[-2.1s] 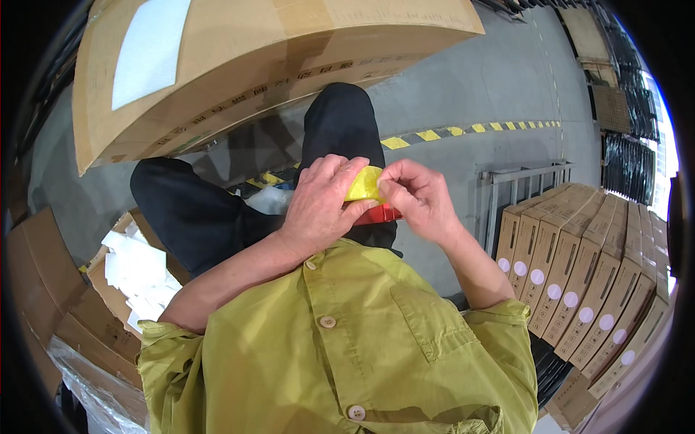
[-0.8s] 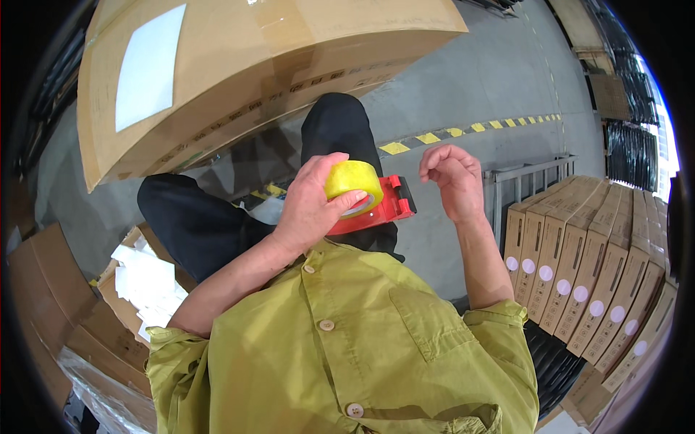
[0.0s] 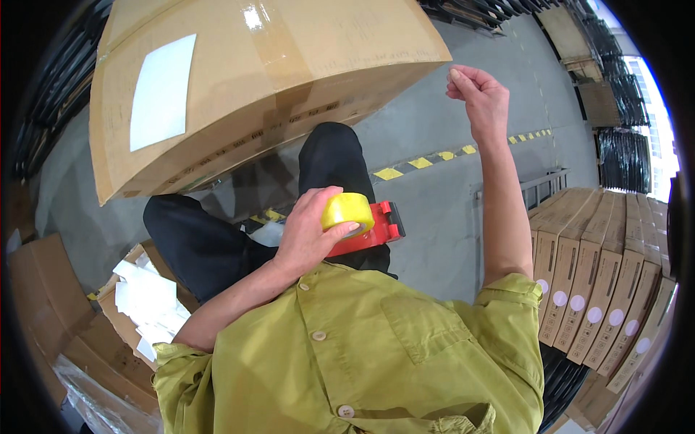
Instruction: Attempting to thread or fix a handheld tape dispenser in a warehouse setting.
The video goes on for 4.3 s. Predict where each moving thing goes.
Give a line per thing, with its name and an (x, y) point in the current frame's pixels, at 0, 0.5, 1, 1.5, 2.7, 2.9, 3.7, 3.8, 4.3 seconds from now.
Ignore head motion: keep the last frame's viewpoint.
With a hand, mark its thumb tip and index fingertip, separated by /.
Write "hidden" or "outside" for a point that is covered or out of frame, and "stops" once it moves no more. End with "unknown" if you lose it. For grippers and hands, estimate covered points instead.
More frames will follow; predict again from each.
right hand: (455, 70)/(450, 68) (445, 43)/(450, 46) (408, 157)/(408, 149) (467, 69)/(469, 56) (430, 79)/(432, 68) (438, 80)/(439, 81) (460, 65)/(458, 49) (468, 70)/(468, 51) (423, 390)/(423, 375)

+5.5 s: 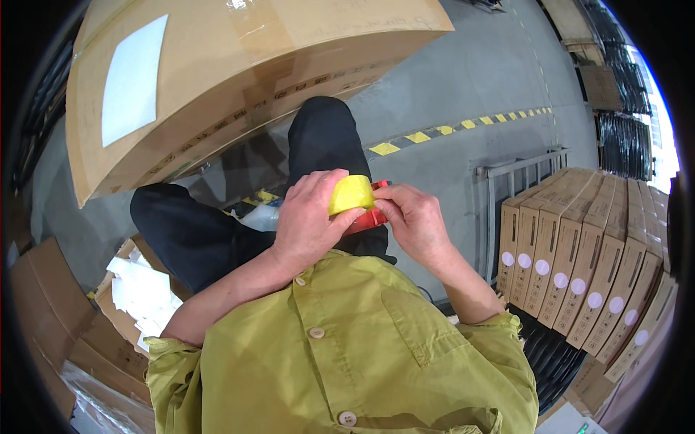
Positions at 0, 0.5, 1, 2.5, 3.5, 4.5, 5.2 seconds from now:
yellow tape roll: (352, 195) (346, 200) (332, 197) (320, 181) (327, 190) stops
left hand: (357, 212)/(344, 175) (353, 217)/(339, 179) (335, 211)/(330, 172) (308, 189)/(304, 150) (323, 201)/(317, 162) stops
right hand: (380, 202)/(377, 192) (375, 206)/(377, 201) (367, 208)/(369, 169) (325, 216)/(323, 178) (326, 222)/(330, 187) (325, 221)/(328, 183) (322, 221)/(326, 181)

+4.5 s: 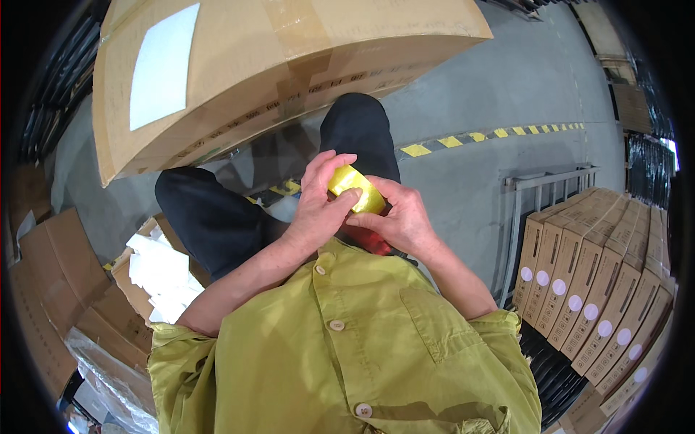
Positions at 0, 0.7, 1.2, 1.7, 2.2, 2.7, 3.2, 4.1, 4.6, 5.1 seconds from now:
yellow tape roll: (356, 190) (354, 191) (355, 193) (352, 192) (351, 194) (350, 196) (350, 195) (359, 210) (370, 191) (365, 189)
left hand: (351, 196)/(351, 159) (346, 197)/(351, 164) (349, 201)/(354, 167) (348, 198)/(348, 168) (345, 201)/(347, 168) (347, 199)/(345, 171) (346, 198)/(346, 172) (358, 234)/(355, 186) (381, 211)/(359, 180) (386, 199)/(351, 179)
right hand: (350, 219)/(357, 182) (348, 219)/(355, 180) (350, 224)/(357, 178) (346, 220)/(352, 182) (347, 223)/(355, 179) (343, 224)/(350, 182) (345, 224)/(351, 180) (370, 237)/(369, 158) (395, 206)/(394, 191) (393, 200)/(387, 194)

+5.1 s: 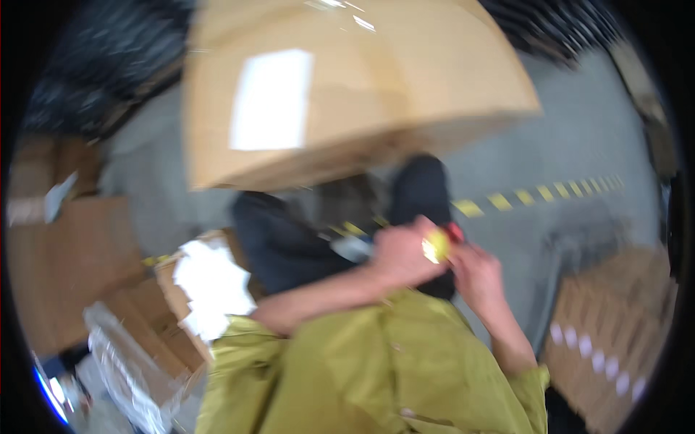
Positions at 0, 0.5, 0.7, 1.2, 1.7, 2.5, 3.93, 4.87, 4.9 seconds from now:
yellow tape roll: (434, 246) (453, 256) (432, 246) (433, 252) (417, 254) (418, 253) (430, 250) (432, 244) (433, 245)
left hand: (450, 257)/(424, 236) (459, 272)/(441, 245) (441, 255)/(422, 237) (439, 269)/(427, 241) (414, 264)/(413, 242) (414, 261)/(412, 240) (425, 258)/(423, 231) (427, 255)/(431, 226) (427, 257)/(432, 226)
right hand: (455, 259)/(451, 253) (464, 268)/(461, 264) (452, 266)/(449, 256) (456, 268)/(460, 249) (432, 269)/(430, 236) (427, 268)/(430, 238) (431, 276)/(439, 240) (434, 269)/(443, 234) (435, 270)/(444, 235)

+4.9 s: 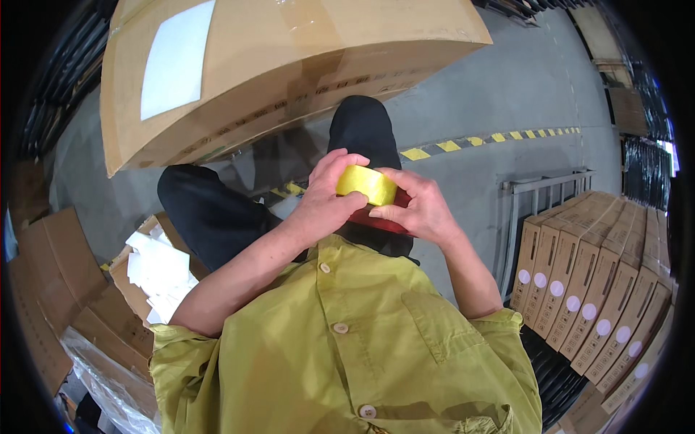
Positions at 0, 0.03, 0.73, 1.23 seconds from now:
left hand: (361, 199)/(361, 165) (362, 201)/(363, 166) (370, 203)/(368, 167) (378, 208)/(373, 165)
right hand: (373, 214)/(377, 173) (374, 215)/(378, 173) (379, 215)/(382, 177) (392, 211)/(390, 174)

